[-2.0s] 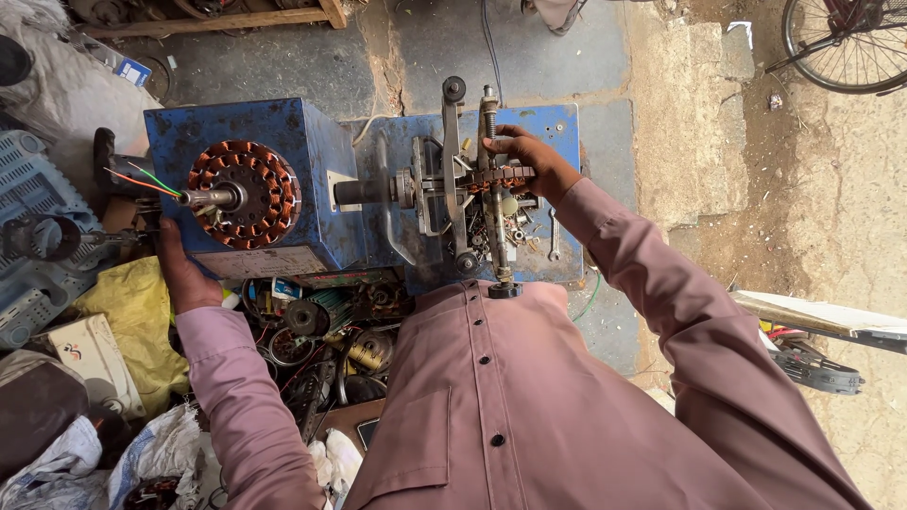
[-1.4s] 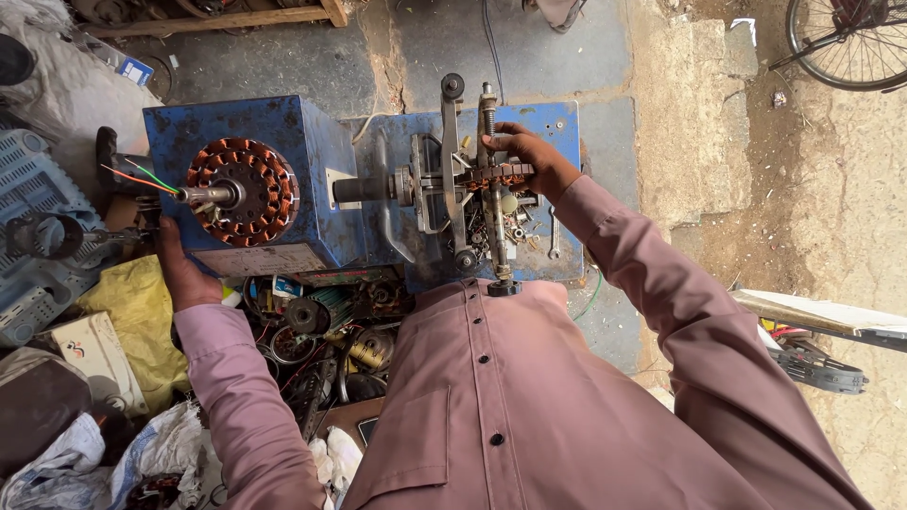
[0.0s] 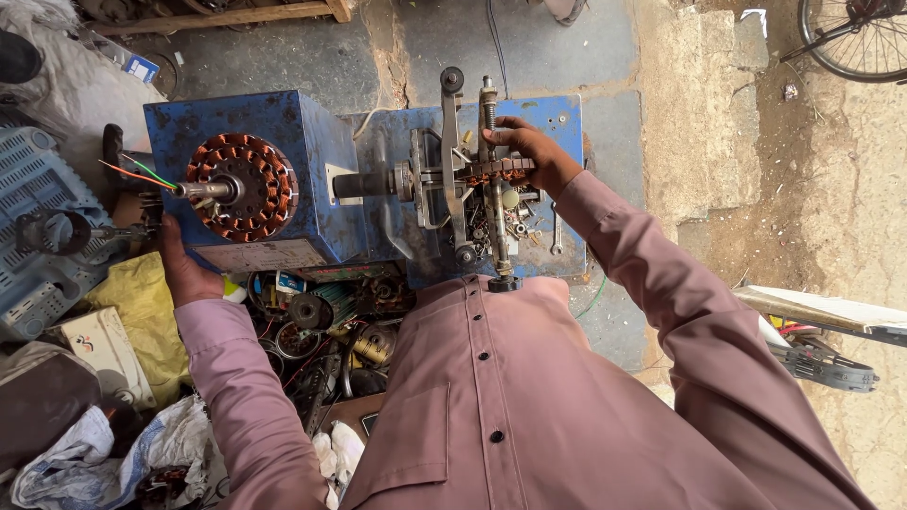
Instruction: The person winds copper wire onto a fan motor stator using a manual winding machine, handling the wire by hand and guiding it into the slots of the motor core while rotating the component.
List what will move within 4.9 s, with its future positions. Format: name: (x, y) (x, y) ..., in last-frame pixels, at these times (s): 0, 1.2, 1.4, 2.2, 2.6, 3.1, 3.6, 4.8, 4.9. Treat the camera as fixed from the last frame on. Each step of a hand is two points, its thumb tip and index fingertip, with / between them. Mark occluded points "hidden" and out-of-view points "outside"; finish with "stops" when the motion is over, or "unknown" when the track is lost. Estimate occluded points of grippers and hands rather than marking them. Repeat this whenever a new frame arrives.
partly wound fan stator: (502, 169) (503, 167) (503, 167) (502, 169) (507, 169) (507, 172) (509, 169) (530, 188) (532, 189)
left hand: (166, 224)/(170, 201) (169, 227)/(171, 201) (170, 227)/(173, 202) (158, 231)/(166, 205) (207, 272)/(211, 260) (385, 265)/(393, 264) (387, 258)/(391, 248) (554, 173)/(555, 152) (520, 142)/(520, 127)
right hand: (488, 131)/(493, 121) (488, 131)/(496, 122) (488, 130)/(495, 121) (487, 131)/(495, 122) (492, 133)/(494, 125) (493, 134)/(496, 127) (516, 127)/(508, 125) (508, 198)/(519, 173) (522, 200)/(538, 175)

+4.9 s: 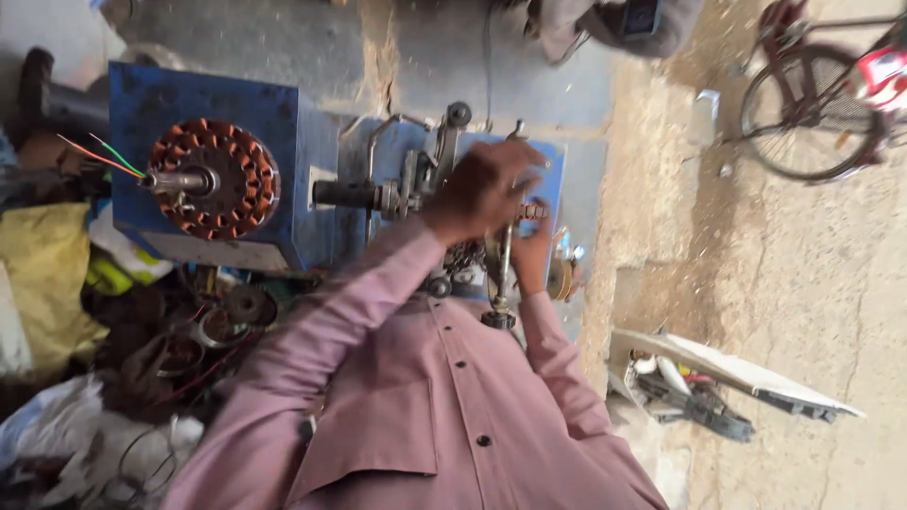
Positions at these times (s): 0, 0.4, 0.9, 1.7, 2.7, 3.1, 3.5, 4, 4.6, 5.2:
left hand: (537, 183)/(540, 167) (477, 181)/(484, 159) (479, 183)/(495, 160) (487, 182)/(504, 158) (501, 236)/(504, 217) (497, 237)/(509, 231) (506, 228)/(515, 228) (517, 220)/(515, 228) (514, 223)/(513, 229) (505, 231)/(511, 231)
right hand: (510, 223)/(531, 201) (546, 197)/(544, 180) (514, 224)/(511, 224) (508, 226)/(507, 231) (528, 235)/(531, 237) (511, 235)/(526, 227) (519, 225)/(522, 224) (532, 225)/(527, 227) (527, 224)/(524, 226) (508, 225)/(520, 220)

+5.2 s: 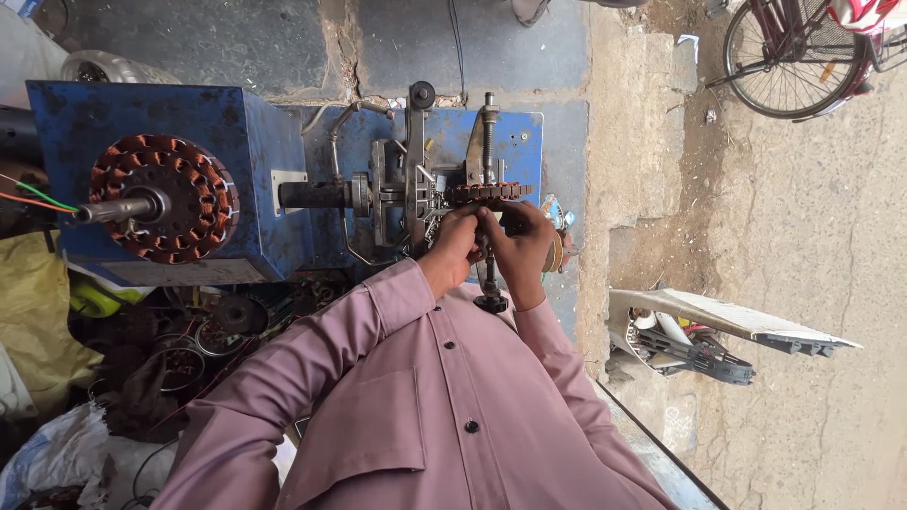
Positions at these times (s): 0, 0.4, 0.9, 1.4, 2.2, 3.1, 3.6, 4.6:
right hand: (482, 211)/(493, 205) (496, 210)/(501, 208) (499, 205)/(495, 211) (481, 213)/(492, 209) (499, 209)/(502, 209) (490, 205)/(496, 205) (501, 208)/(499, 209) (509, 214)/(512, 205)

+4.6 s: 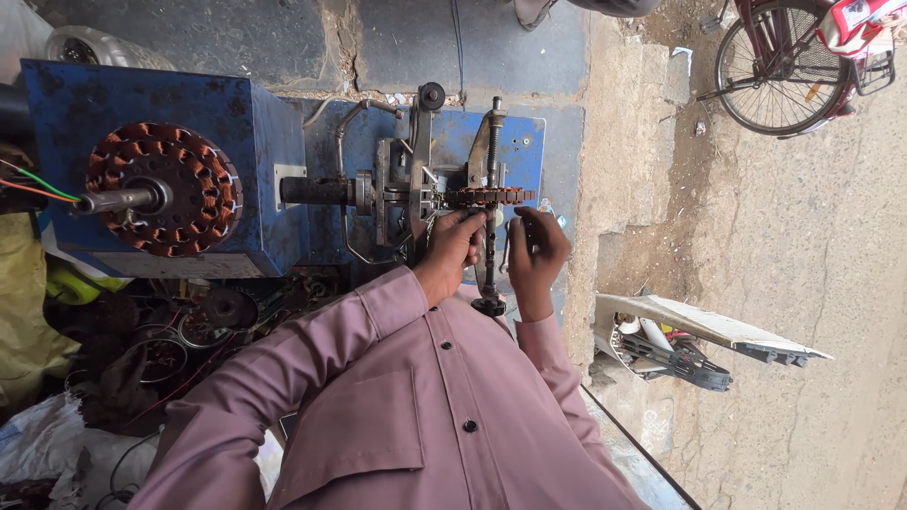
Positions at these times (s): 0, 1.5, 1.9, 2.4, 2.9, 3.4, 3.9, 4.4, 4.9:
left hand: (483, 217)/(489, 222) (470, 227)/(481, 221) (471, 225)/(475, 228) (475, 226)/(473, 233) (473, 225)/(473, 230) (472, 226)/(472, 233) (474, 226)/(473, 233) (472, 228)/(473, 234) (481, 226)/(483, 223)
right hand: (515, 220)/(518, 211) (495, 216)/(498, 214) (511, 219)/(513, 213) (496, 212)/(500, 208) (497, 218)/(511, 214) (497, 210)/(496, 211) (496, 216)/(497, 209) (495, 216)/(497, 211) (504, 220)/(506, 216)

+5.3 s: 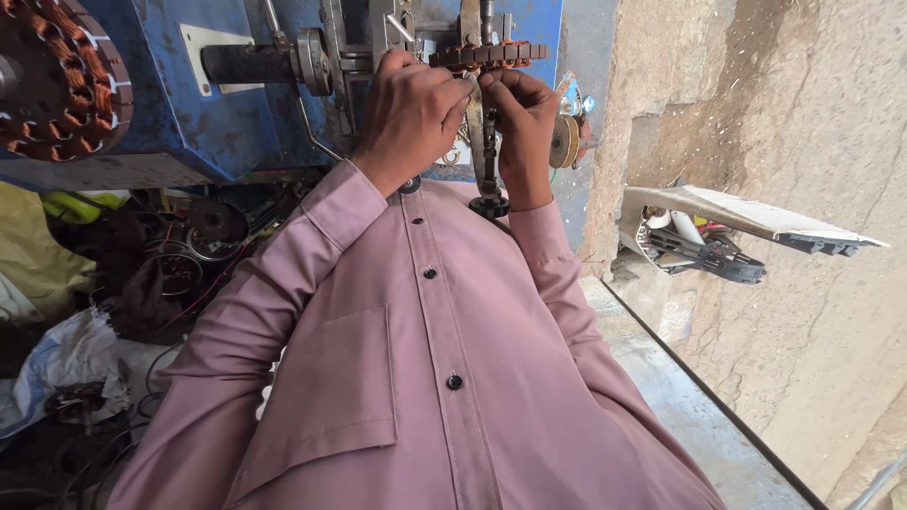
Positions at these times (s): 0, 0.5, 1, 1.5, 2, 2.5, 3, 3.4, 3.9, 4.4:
partly wound fan stator: (489, 55) (489, 55) (489, 53) (484, 44) stops
left hand: (466, 98)/(468, 91) (466, 100)/(470, 90) (461, 95)/(464, 96) (459, 88)/(461, 92) (456, 87)/(460, 94) (457, 80)/(469, 73) (453, 85)/(470, 72) stops
right hand: (489, 81)/(485, 80) (498, 77)/(490, 74) (480, 75)/(480, 75) (482, 65)/(517, 38) (480, 50)/(501, 19) (493, 58)/(523, 26) (473, 123)/(487, 120) (487, 54)/(509, 75) (489, 54)/(510, 62) (492, 57)/(517, 62)

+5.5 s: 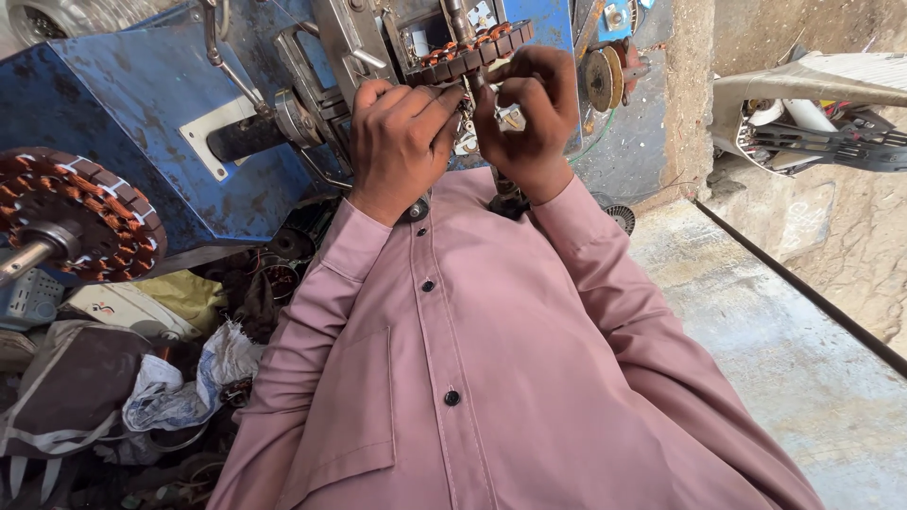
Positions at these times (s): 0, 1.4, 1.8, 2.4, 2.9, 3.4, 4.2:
partly wound fan stator: (469, 52) (486, 61) stops
blue-handled screwdriver: hidden hidden (550, 202) (572, 94) (572, 103) (569, 100) (584, 74)
left hand: (453, 113)/(458, 89) (472, 121)/(472, 100) (469, 121)/(464, 101) (472, 109)/(471, 99) (470, 110)/(471, 100) (470, 113)/(470, 104) (471, 116)/(470, 110)
right hand: (488, 84)/(503, 98) (422, 164)/(421, 135) (555, 209)/(547, 196) (586, 107)/(584, 89) (582, 106)/(573, 96) (583, 105)/(574, 95) (597, 72)/(590, 68)

